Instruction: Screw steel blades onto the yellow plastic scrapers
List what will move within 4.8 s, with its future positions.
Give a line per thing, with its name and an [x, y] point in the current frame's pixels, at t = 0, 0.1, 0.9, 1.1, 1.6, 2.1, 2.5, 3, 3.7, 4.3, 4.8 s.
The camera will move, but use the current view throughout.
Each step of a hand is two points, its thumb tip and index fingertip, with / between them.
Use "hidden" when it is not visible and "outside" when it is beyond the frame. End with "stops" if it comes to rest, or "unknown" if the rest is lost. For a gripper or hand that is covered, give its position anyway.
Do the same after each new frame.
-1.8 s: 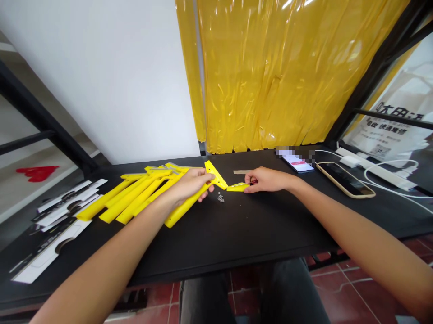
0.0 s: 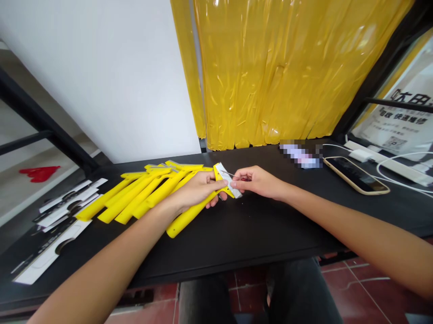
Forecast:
small yellow clamp plate: [243, 184] [243, 184] [243, 184] [243, 184] [238, 181] [244, 165] [237, 168] [230, 182] [232, 182] [228, 183] [227, 185]
steel blade: [229, 180] [229, 181] [229, 182] [222, 176] [221, 177] [224, 177] [224, 178] [222, 173] [224, 173] [234, 180] [235, 184]
small red-handled screwdriver: [241, 177] [241, 178] [240, 181] [244, 162] [244, 177] [248, 163] [246, 159] [242, 169] [243, 170] [237, 173] [238, 175]
left hand: [231, 182]/[229, 187] [231, 183]/[229, 189] [233, 185]/[225, 200] [225, 179]/[223, 192] [223, 179]/[221, 189] [226, 180]/[223, 192] [227, 181]/[224, 194] [232, 184]/[228, 195] [225, 183]/[228, 192] [232, 191]/[227, 200] [236, 193]/[229, 197]
right hand: [230, 188]/[234, 188] [230, 187]/[234, 188] [229, 191]/[235, 191] [238, 169]/[238, 179] [240, 187]/[243, 182] [241, 171]/[250, 170] [236, 170]/[236, 165] [230, 183]/[229, 180] [231, 183]/[232, 180] [229, 187]/[233, 184] [230, 187]/[233, 187]

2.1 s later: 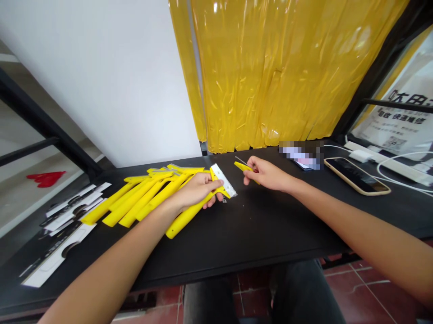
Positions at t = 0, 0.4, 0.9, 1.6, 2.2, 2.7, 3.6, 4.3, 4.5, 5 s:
yellow plastic scraper handle: [198, 203] [199, 206] [201, 206] [203, 204] [203, 207] [202, 209] [194, 194] [194, 197] [197, 198] [204, 204]
small yellow clamp plate: [244, 167] [237, 171] [230, 184] [232, 184] [228, 186] [227, 188] [208, 169] [211, 172] [216, 173] [220, 177]
steel blade: [224, 180] [224, 181] [222, 176] [223, 175] [233, 183] [234, 186] [212, 166] [215, 169] [219, 170] [223, 171]
small red-handled screwdriver: [248, 166] [246, 161] [242, 172] [243, 172] [238, 175] [238, 177] hidden [229, 191] [243, 171] [237, 180]
left hand: [227, 183]/[224, 194] [228, 183]/[225, 196] [232, 186]/[228, 197] [226, 186]/[228, 194] [232, 193]/[228, 202] [236, 195]/[229, 199] [215, 170]/[213, 178] [217, 174]/[215, 182] [220, 177]/[218, 184] [227, 181]/[225, 191]
right hand: [241, 173]/[250, 172] [236, 173]/[236, 168] [231, 186]/[230, 183] [231, 185]/[232, 183] [229, 190]/[233, 186] [230, 190]/[234, 189] [230, 191]/[219, 192] [226, 192]/[226, 193] [229, 179]/[228, 181] [226, 183]/[227, 185]

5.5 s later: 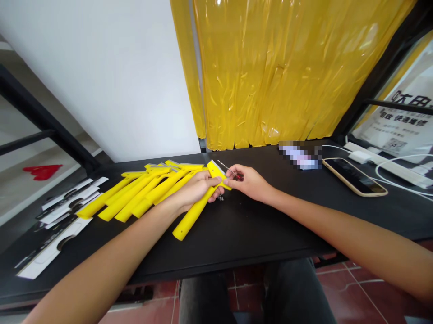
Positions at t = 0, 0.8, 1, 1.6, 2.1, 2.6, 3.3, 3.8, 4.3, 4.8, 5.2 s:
yellow plastic scraper handle: [201, 202] [209, 192] [213, 185] [218, 182] [220, 181] [218, 177] [191, 187] [190, 185] [191, 183] [192, 182] [196, 183]
small yellow clamp plate: [219, 176] [223, 178] [224, 176] [224, 179] [225, 176] [225, 174] [205, 161] [202, 156] [204, 158] [206, 160] [214, 161]
steel blade: [222, 171] [227, 174] [227, 172] [226, 174] [228, 173] [227, 169] [208, 154] [205, 150] [206, 154] [207, 155] [215, 156]
small red-handled screwdriver: [231, 171] [236, 172] [237, 171] [237, 172] [241, 170] [240, 168] [234, 189] [228, 193] [227, 191] [227, 193] [235, 181]
left hand: [226, 179]/[223, 190] [223, 183]/[216, 163] [222, 192]/[226, 174] [218, 193]/[226, 182] [219, 195]/[229, 182] [217, 188]/[229, 177] [206, 165]/[208, 163] [203, 161]/[205, 162] [205, 158]/[203, 161] [205, 157]/[205, 161] [211, 160]/[212, 165]
right hand: [224, 183]/[227, 178] [226, 184]/[231, 186] [227, 184]/[233, 185] [226, 182]/[232, 186] [227, 177]/[234, 184] [229, 174]/[232, 182] [223, 192]/[220, 192] [227, 194]/[218, 195] [225, 193]/[223, 194] [225, 197]/[226, 194] [225, 189]/[228, 188]

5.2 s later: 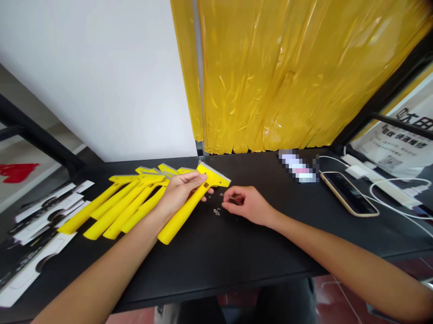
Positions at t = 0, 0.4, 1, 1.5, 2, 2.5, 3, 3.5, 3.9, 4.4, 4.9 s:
yellow plastic scraper handle: [193, 201] [198, 206] [207, 219] [210, 224] [213, 228] [210, 230] [208, 230] [207, 230] [208, 229] [201, 215] [200, 215]
small yellow clamp plate: [213, 176] [219, 180] [230, 192] [234, 198] [235, 201] [231, 199] [232, 201] [233, 203] [233, 204] [222, 188] [219, 183]
steel blade: [215, 171] [220, 174] [231, 186] [235, 193] [232, 190] [228, 186] [230, 189] [231, 191] [232, 194] [223, 183] [220, 178]
small red-handled screwdriver: [234, 197] [256, 174] [256, 175] [255, 178] [243, 191] [238, 191] [238, 186] [240, 189] [238, 188] [241, 178] [250, 192]
left hand: [211, 177]/[211, 180] [216, 183]/[216, 184] [227, 192]/[227, 196] [230, 198]/[231, 201] [233, 201]/[234, 201] [232, 202]/[236, 206] [235, 205]/[235, 209] [235, 208]/[232, 213] [234, 207]/[232, 211] [222, 190]/[221, 197] [220, 188]/[219, 192]
right hand: [224, 206]/[226, 205] [237, 182]/[239, 184] [237, 185]/[238, 182] [238, 185]/[233, 179] [232, 197]/[231, 197] [230, 200]/[232, 201] [228, 202]/[234, 193] [228, 203]/[236, 199] [230, 203]/[234, 200] [245, 184]/[241, 170] [247, 196]/[242, 193]

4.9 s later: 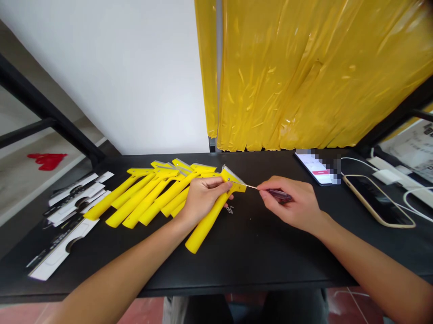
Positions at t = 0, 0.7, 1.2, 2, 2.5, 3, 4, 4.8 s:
yellow plastic scraper handle: [214, 211] [213, 211] [212, 210] [208, 205] [206, 201] [206, 203] stops
small yellow clamp plate: [233, 180] [232, 180] [230, 179] [222, 172] [220, 170] [223, 173] stops
steel blade: [235, 175] [233, 175] [232, 174] [225, 168] [223, 166] [226, 169] stops
small red-handled screwdriver: [268, 191] [264, 185] [263, 187] [252, 182] stops
left hand: [235, 185]/[233, 189] [236, 186]/[233, 193] [233, 186]/[229, 193] [225, 179]/[222, 176] [222, 177]/[216, 170] [224, 181]/[223, 181] [226, 181]/[226, 184] [227, 182]/[225, 189]
right hand: [264, 194]/[260, 192] [262, 188]/[259, 187] [259, 191]/[259, 185] [256, 187]/[257, 184] [254, 187]/[256, 190] [256, 184]/[260, 186] [253, 185]/[256, 191] [250, 187]/[255, 187]

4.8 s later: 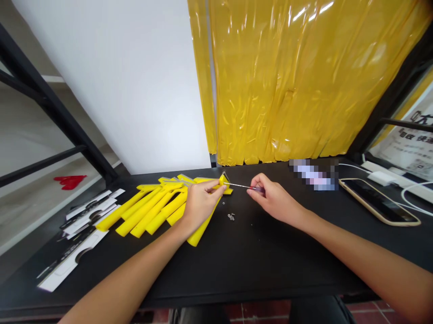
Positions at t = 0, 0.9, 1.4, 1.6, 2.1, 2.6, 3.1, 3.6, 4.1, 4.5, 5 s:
steel blade: [227, 176] [227, 177] [227, 178] [228, 179] [226, 177] [225, 174] [228, 180] [228, 179] [223, 176] [223, 179] [217, 174]
small red-handled screwdriver: [250, 187] [248, 194] [250, 190] [250, 189] [250, 190] [249, 188] [250, 194] [250, 196] [247, 192] [254, 217] [241, 220]
left hand: [226, 188]/[225, 195] [225, 187]/[225, 189] [227, 188]/[226, 188] [228, 189]/[228, 190] [226, 187]/[226, 184] [226, 185]/[225, 183] [228, 190]/[227, 187] [227, 189]/[226, 186] [223, 185]/[221, 185] [221, 184]/[213, 171] [223, 184]/[221, 185]
right hand: [248, 192]/[253, 192] [247, 195]/[251, 199] [249, 192]/[251, 195] [252, 188]/[253, 197] [250, 192]/[251, 195] [249, 193]/[251, 194] [249, 193]/[255, 205] [247, 191]/[255, 203] [246, 188]/[251, 201] [239, 207]/[247, 208] [240, 218]/[230, 214]

